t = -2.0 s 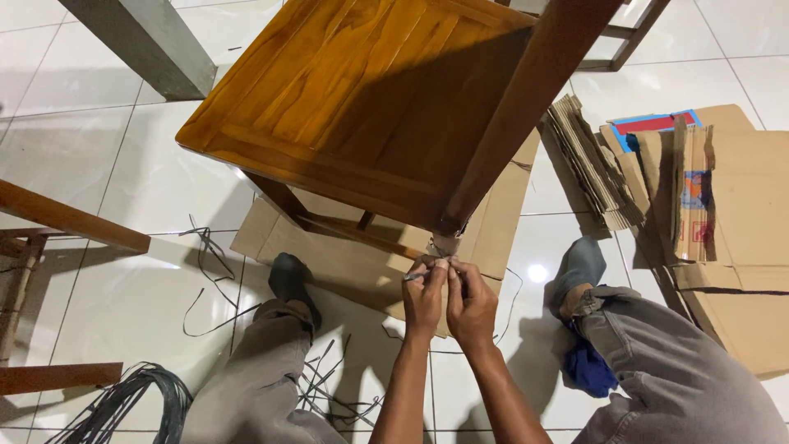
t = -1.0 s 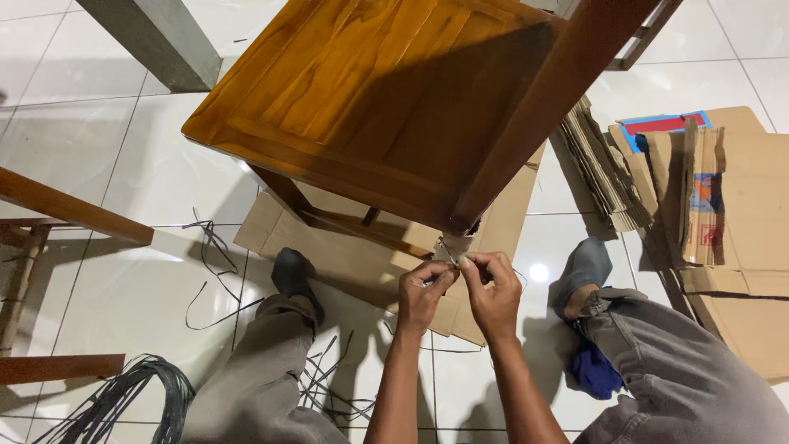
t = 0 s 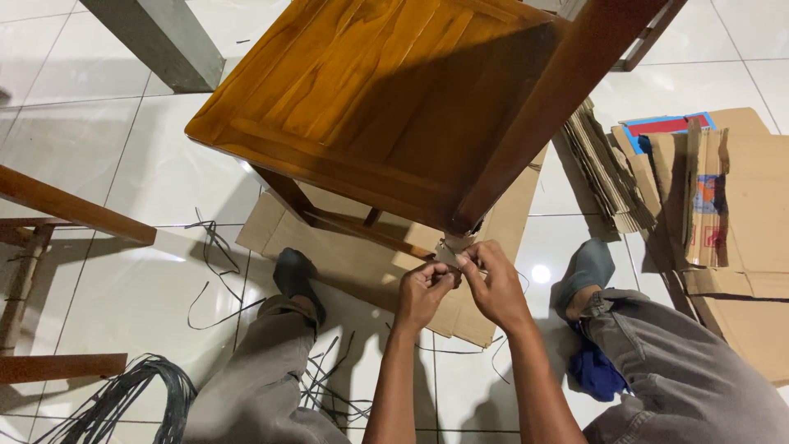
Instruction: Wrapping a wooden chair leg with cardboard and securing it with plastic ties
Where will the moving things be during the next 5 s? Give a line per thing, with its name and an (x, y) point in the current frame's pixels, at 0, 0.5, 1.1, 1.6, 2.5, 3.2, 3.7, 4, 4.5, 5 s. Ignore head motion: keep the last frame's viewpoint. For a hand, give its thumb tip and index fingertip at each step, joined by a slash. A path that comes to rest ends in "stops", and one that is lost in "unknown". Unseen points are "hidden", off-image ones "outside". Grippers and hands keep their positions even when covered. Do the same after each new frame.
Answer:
black plastic tie: (454, 263) (451, 257) (449, 255) (451, 254) (453, 251) (453, 253) (454, 245) stops
left hand: (455, 280)/(455, 274) (454, 279)/(455, 280) (451, 267)/(450, 270) (436, 247)/(449, 259) (452, 261)/(453, 253) (453, 263)/(452, 265) (434, 252)/(440, 261) (437, 247)/(436, 249) (435, 250)/(437, 253) (433, 241)/(441, 251)
right hand: (459, 259)/(465, 264) (457, 260)/(461, 263) (459, 270)/(455, 264) (460, 262)/(461, 263) (460, 261)/(459, 260) (464, 263)/(462, 261) (479, 232)/(482, 232) (495, 233)/(497, 233) (498, 235)/(491, 224) (502, 228)/(490, 222)

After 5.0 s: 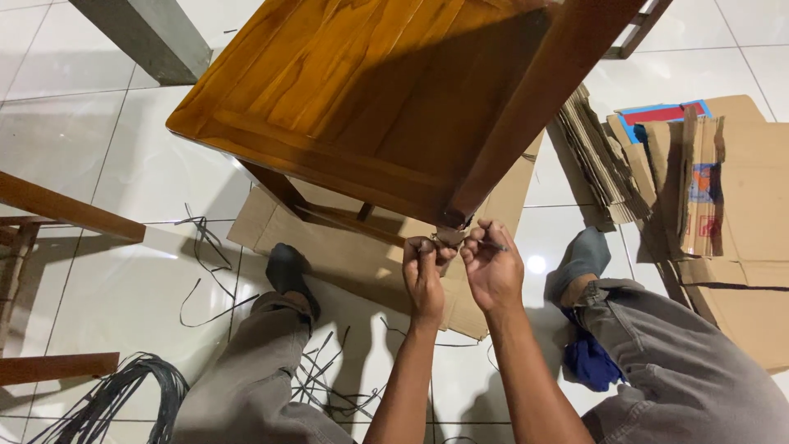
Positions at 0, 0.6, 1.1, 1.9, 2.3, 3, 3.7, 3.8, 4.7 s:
left hand: (427, 241)/(435, 251) (439, 244)/(435, 245) (433, 242)/(436, 245) (428, 241)/(431, 249) (460, 247)/(443, 243) (456, 243)/(445, 243) (455, 239)/(452, 245) (459, 243)/(456, 242) (453, 249)/(459, 248)
right hand: (497, 226)/(485, 221) (474, 250)/(482, 225) (496, 233)/(485, 228) (476, 211)/(476, 215) (484, 214)/(481, 216) (485, 217)/(479, 217) (466, 247)/(471, 242) (461, 253)/(467, 251) (466, 252)/(473, 255)

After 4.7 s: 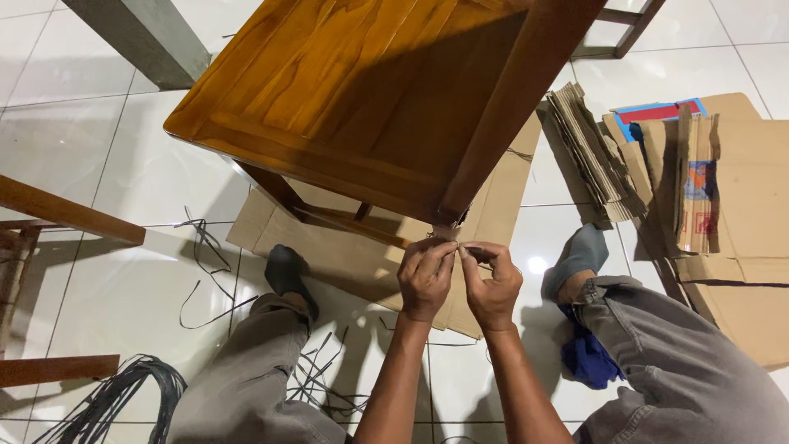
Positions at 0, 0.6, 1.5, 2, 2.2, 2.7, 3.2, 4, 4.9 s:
black plastic tie: (457, 244) (454, 243) (453, 240) (452, 241) (451, 241) (450, 242) (453, 239) (448, 238) (454, 222)
left hand: (451, 246)/(457, 245) (450, 247)/(453, 246) (449, 246)/(452, 244) (450, 246)/(441, 247) (447, 248)/(444, 250) (444, 246)/(444, 245) (437, 239)/(438, 245) (468, 242)/(429, 220) (422, 266)/(409, 253)
right hand: (464, 249)/(471, 252) (461, 249)/(460, 246) (456, 251)/(453, 246) (460, 250)/(454, 246) (459, 252)/(451, 249) (461, 248)/(458, 248) (479, 241)/(491, 237) (462, 250)/(463, 246) (435, 274)/(435, 273)

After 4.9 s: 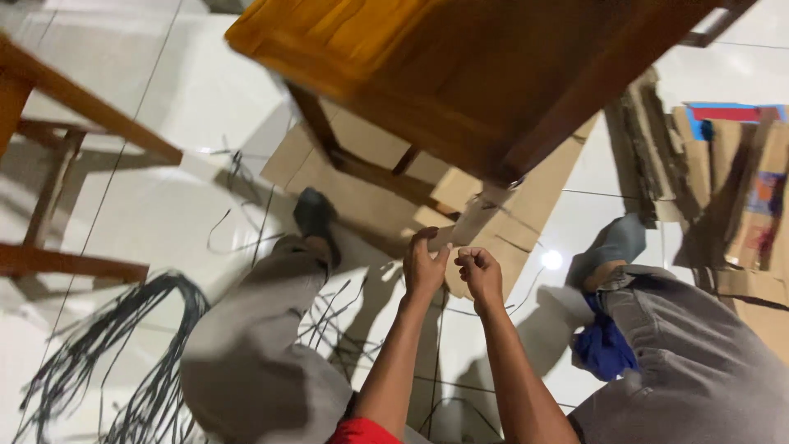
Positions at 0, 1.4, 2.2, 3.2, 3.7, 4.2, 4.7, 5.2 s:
black plastic tie: hidden (416, 266) (425, 217) (463, 216) (466, 237) (465, 239) (459, 244) (464, 238)
left hand: (449, 246)/(437, 231) (412, 248)/(410, 240) (430, 218)/(421, 206) (456, 220)/(451, 221) (457, 236)/(455, 238) (459, 233)/(458, 231) (469, 234)/(464, 238) (462, 244)/(463, 239)
right hand: (461, 256)/(460, 255) (425, 254)/(424, 254) (534, 258)/(533, 281) (510, 221)/(505, 226) (488, 240)/(483, 242) (464, 245)/(461, 249) (457, 255)/(453, 258) (468, 235)/(471, 234)

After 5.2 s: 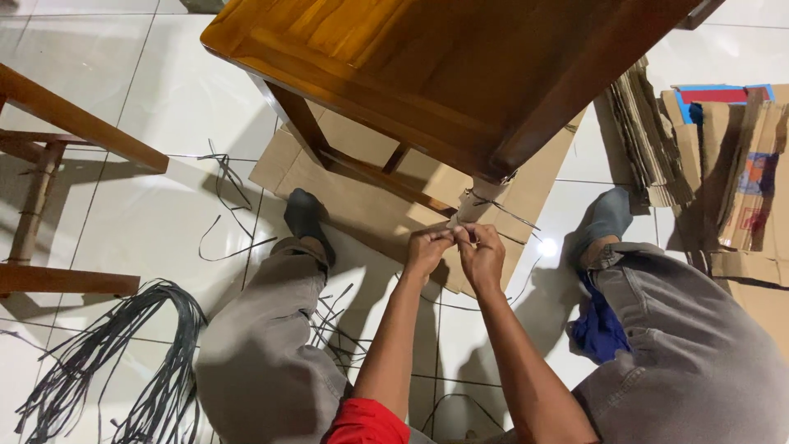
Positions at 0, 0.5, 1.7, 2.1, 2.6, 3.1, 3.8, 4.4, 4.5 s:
left hand: (454, 240)/(454, 236) (454, 248)/(454, 237) (448, 228)/(452, 223) (452, 219)/(448, 217) (457, 230)/(454, 227) (464, 240)/(465, 240) stops
right hand: (458, 231)/(461, 231) (454, 230)/(455, 230) (448, 229)/(446, 228) (454, 238)/(453, 235) (477, 233)/(479, 236) (477, 240)/(476, 233) (469, 246)/(467, 232) (474, 257)/(467, 240) (473, 253)/(469, 241)

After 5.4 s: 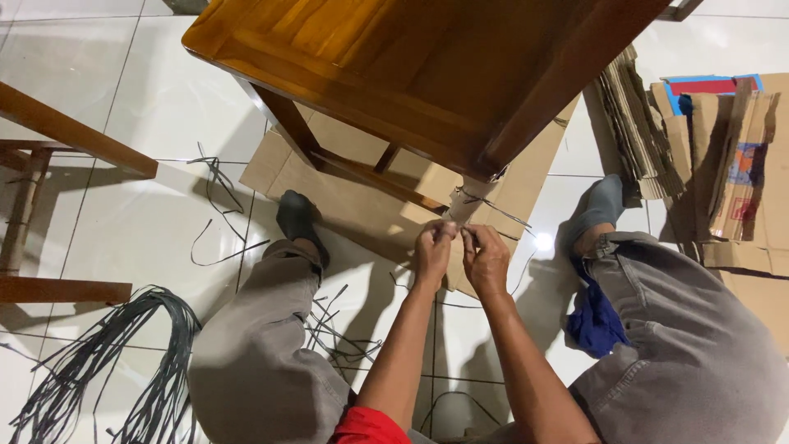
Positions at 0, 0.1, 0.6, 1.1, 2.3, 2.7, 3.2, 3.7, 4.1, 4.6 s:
left hand: (451, 226)/(455, 227) (442, 229)/(451, 229) (444, 222)/(455, 225) (456, 238)/(455, 235) (439, 232)/(442, 236) (439, 235)/(446, 231) (439, 238)/(449, 232) (451, 236)/(458, 231) (448, 223)/(452, 226) (457, 221)/(453, 221)
right hand: (464, 231)/(461, 228) (465, 229)/(463, 228) (464, 230)/(463, 225) (464, 235)/(462, 231) (477, 209)/(483, 215) (479, 210)/(484, 217) (477, 222)/(475, 226) (463, 228)/(458, 221) stops

